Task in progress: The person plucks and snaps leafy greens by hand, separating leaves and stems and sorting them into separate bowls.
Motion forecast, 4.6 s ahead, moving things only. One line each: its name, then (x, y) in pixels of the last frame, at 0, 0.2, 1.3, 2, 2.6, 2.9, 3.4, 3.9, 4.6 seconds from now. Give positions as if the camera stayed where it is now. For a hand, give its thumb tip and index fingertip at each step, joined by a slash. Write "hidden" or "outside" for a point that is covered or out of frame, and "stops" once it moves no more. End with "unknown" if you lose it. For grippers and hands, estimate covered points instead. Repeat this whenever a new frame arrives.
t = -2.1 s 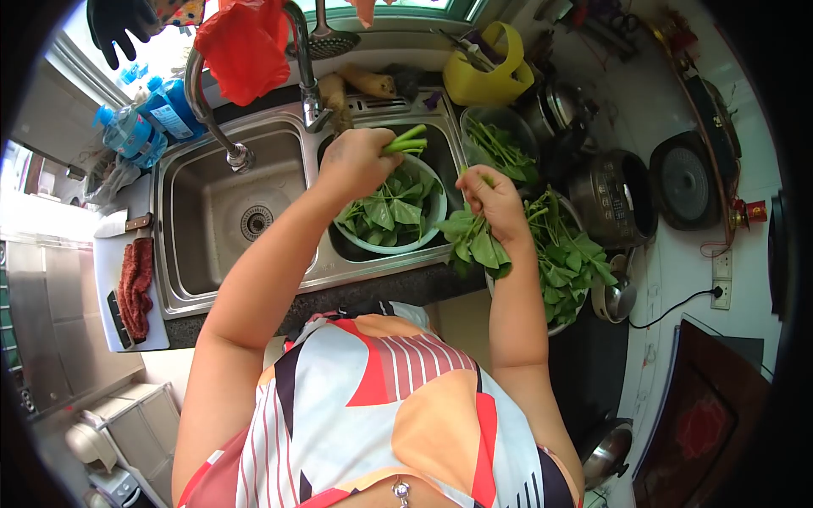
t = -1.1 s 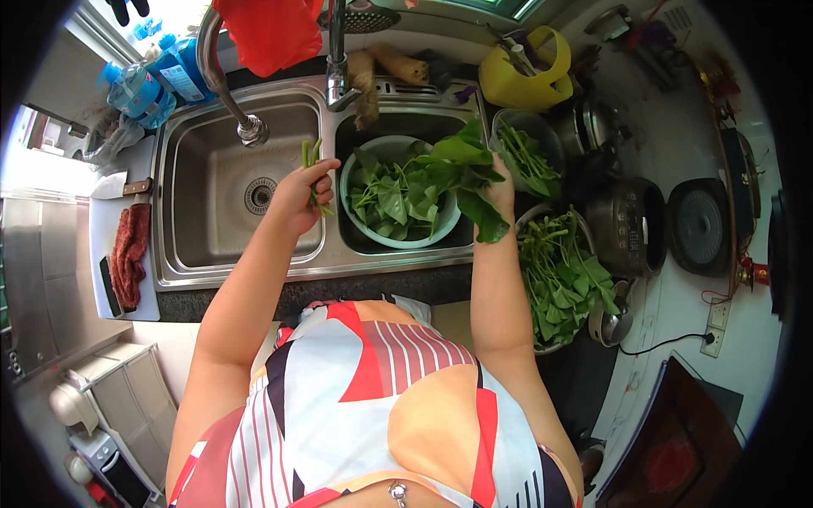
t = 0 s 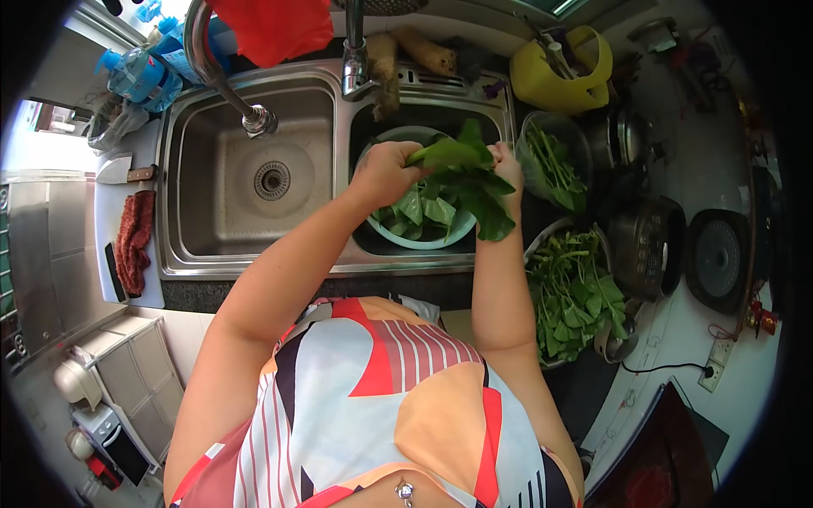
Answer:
handful of bare green stems: (409, 157) (367, 132) (580, 128) hidden hidden hidden hidden hidden hidden
leafy green sprig: hidden hidden hidden (631, 285) (486, 204) (413, 189) (401, 190) (409, 179) (447, 203)
left hand: (427, 169)/(425, 159) (384, 146)/(383, 152) (590, 146)/(577, 146) (526, 202)/(530, 187) (508, 175)/(506, 178) (443, 183)/(437, 183) (418, 178)/(427, 199) (439, 166)/(440, 162) (459, 195)/(447, 184)
right hand: (505, 141)/(502, 156) (533, 135)/(526, 136) (544, 286)/(546, 277) (624, 285)/(629, 275) (502, 244)/(508, 210) (453, 219)/(448, 200) (465, 202)/(450, 203) (410, 233)/(427, 213) (450, 226)/(440, 219)

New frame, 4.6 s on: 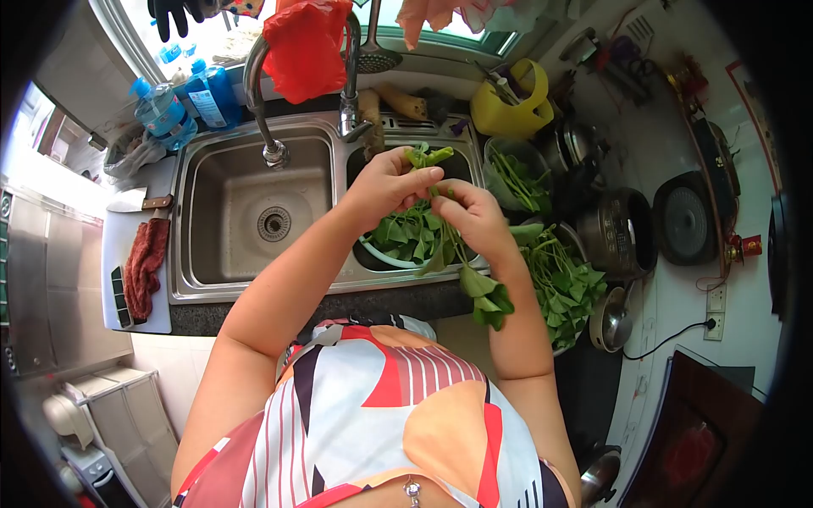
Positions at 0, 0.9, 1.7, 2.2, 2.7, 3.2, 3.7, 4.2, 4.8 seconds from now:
leafy green sprig: (432, 184) (429, 168) (519, 140) hidden hidden hidden hidden hidden hidden
small bunch of plucked green leaves: hidden hidden (538, 274) (547, 259) (498, 214) (430, 212) (419, 223) stops
large bunch of long-stemmed leafy greens: hidden hidden hidden hidden hidden hidden hidden (562, 273) (600, 291)
left hand: (439, 172)/(430, 172) (443, 168)/(428, 158) (539, 140)/(530, 138) (538, 234)/(533, 231) (422, 154)/(421, 157) (399, 197)/(393, 189) (395, 251)/(400, 232) (394, 243)/(403, 232) (418, 254)/(427, 240)
right hand: (436, 200)/(428, 201) (444, 198)/(433, 207) (569, 223)/(566, 220) (581, 213)/(583, 212) (542, 167)/(536, 164) (463, 172)/(458, 171) (482, 209)/(482, 202) (540, 265)/(550, 251) (628, 288)/(633, 278)

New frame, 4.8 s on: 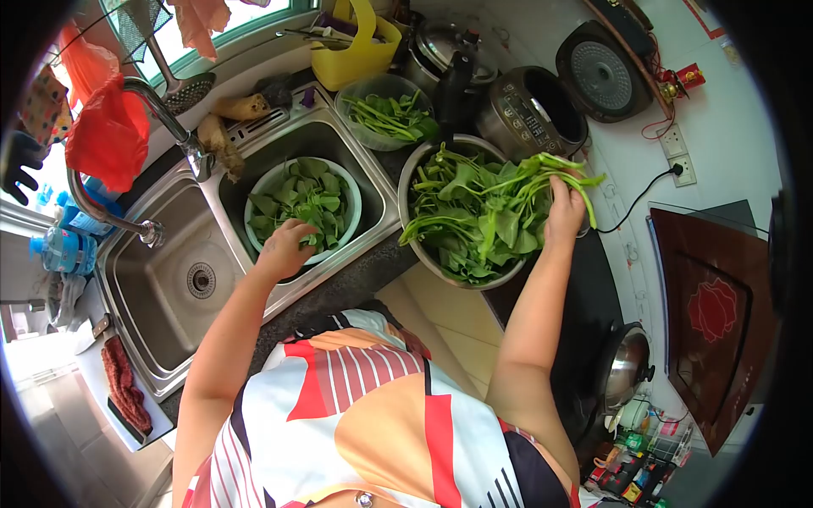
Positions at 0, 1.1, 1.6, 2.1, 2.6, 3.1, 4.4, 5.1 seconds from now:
large bunch of long-stemmed leafy greens: (523, 193) (611, 155) (468, 185) (274, 221) (281, 218) (269, 216) (232, 231) (221, 235)
left hand: (309, 249)/(313, 231) (338, 195)/(346, 168) (408, 204)/(386, 126) (233, 128)/(258, 123) (273, 220)/(242, 163) (210, 196)/(211, 182) (196, 203)/(198, 198) (179, 207)/(180, 199)
right hand: (555, 175)/(557, 161) (678, 127)/(679, 106) (464, 138)/(454, 123) (241, 171)/(235, 158) (251, 154)/(244, 155) (272, 152)/(267, 147) (420, 189)/(433, 157) (536, 210)/(546, 205)

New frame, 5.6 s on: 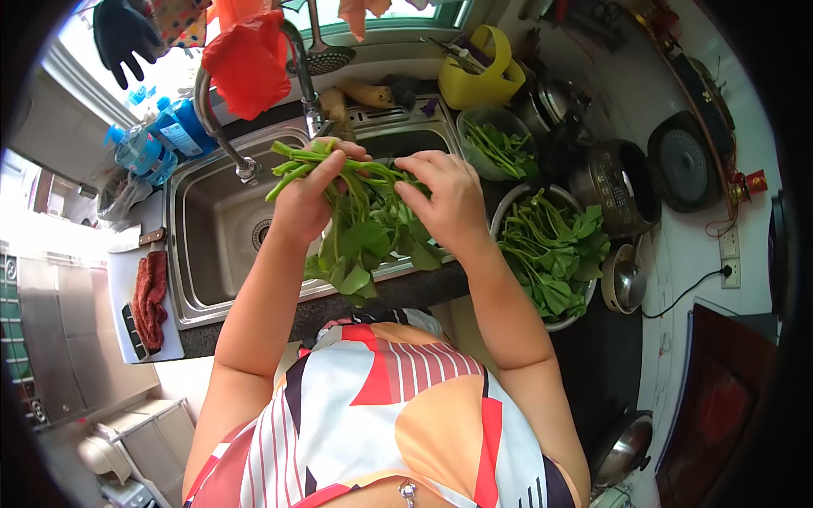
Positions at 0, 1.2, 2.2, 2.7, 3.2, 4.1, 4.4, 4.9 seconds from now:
large bunch of long-stemmed leafy greens: (356, 203) (339, 214) (335, 209) (327, 205) (319, 205) (315, 200) (327, 197) (333, 201)
left hand: (334, 153)/(345, 149) (345, 173)/(340, 176) (340, 162)/(342, 163) (336, 156)/(341, 155) (318, 156)/(328, 156) (300, 150)/(314, 145) (312, 152)/(324, 144) (317, 157)/(337, 148)
right hand: (403, 184)/(405, 166) (379, 180)/(376, 177) (385, 173)/(383, 176) (363, 194)/(363, 185) (419, 153)/(413, 163) (375, 172)/(377, 178) (348, 183)/(348, 172) (352, 200)/(348, 194)

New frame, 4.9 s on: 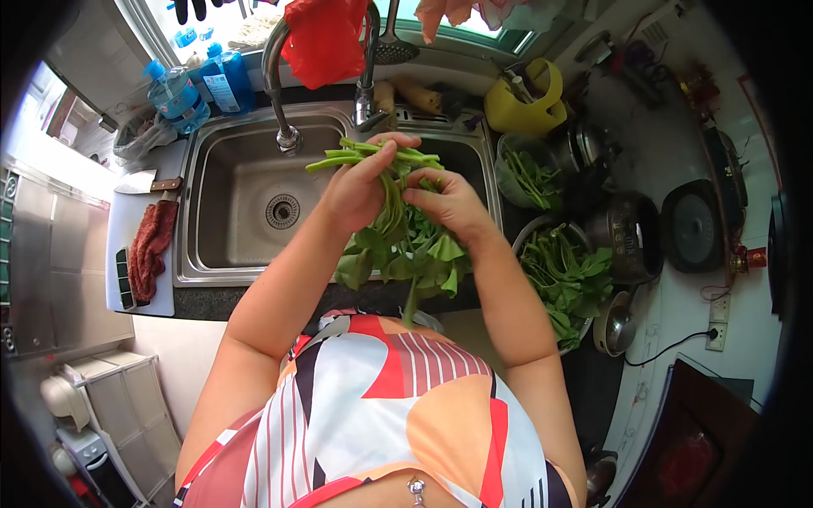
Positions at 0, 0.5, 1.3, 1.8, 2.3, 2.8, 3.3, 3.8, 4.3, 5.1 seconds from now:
large bunch of long-stemmed leafy greens: (389, 190) (391, 192) (400, 192) (391, 188) (374, 164) (386, 171) (382, 163) (396, 173) (394, 164) (370, 145)
left hand: (387, 143)/(406, 140) (408, 157)/(417, 156) (400, 143)/(408, 146) (415, 159)/(408, 150) (398, 150)/(389, 144) (410, 154)/(400, 147) (397, 156)/(389, 145) (413, 164)/(406, 157) (414, 150)/(406, 139) (375, 115)/(378, 114)
right hand: (407, 194)/(402, 187) (434, 182)/(428, 192) (484, 166)/(480, 170) (419, 179)/(419, 176) (510, 147)/(503, 151) (425, 183)/(426, 174) (442, 191)/(425, 199) (444, 170)/(441, 179) (432, 171)/(432, 166) (399, 200)/(396, 191)

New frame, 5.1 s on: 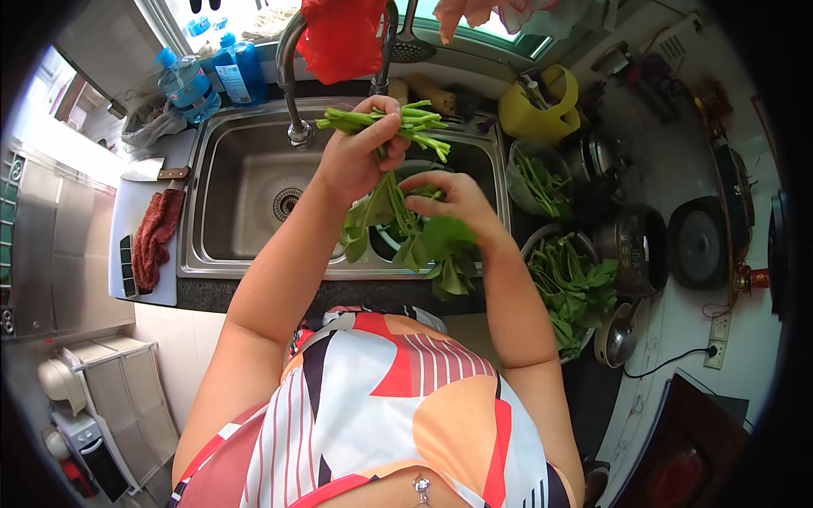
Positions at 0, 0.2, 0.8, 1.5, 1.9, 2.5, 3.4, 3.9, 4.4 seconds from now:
large bunch of long-stemmed leafy greens: (385, 146) (381, 144) (391, 142) (420, 173) (407, 142) (401, 143) (386, 139) (369, 134) (380, 147)
left hand: (392, 116)/(394, 114) (390, 114)/(394, 111) (414, 110)/(410, 110) (447, 179)/(438, 174) (428, 142)/(413, 142) (412, 125)/(403, 135) (385, 113)/(386, 126) (351, 107)/(361, 124) (363, 118)/(376, 139)
right hand: (411, 203)/(409, 192) (403, 191)/(405, 183) (401, 209)/(399, 213) (445, 187)/(435, 192) (440, 208)/(428, 218) (482, 187)/(470, 191) (421, 179)/(421, 183) (556, 159)/(557, 161) (420, 197)/(417, 199)

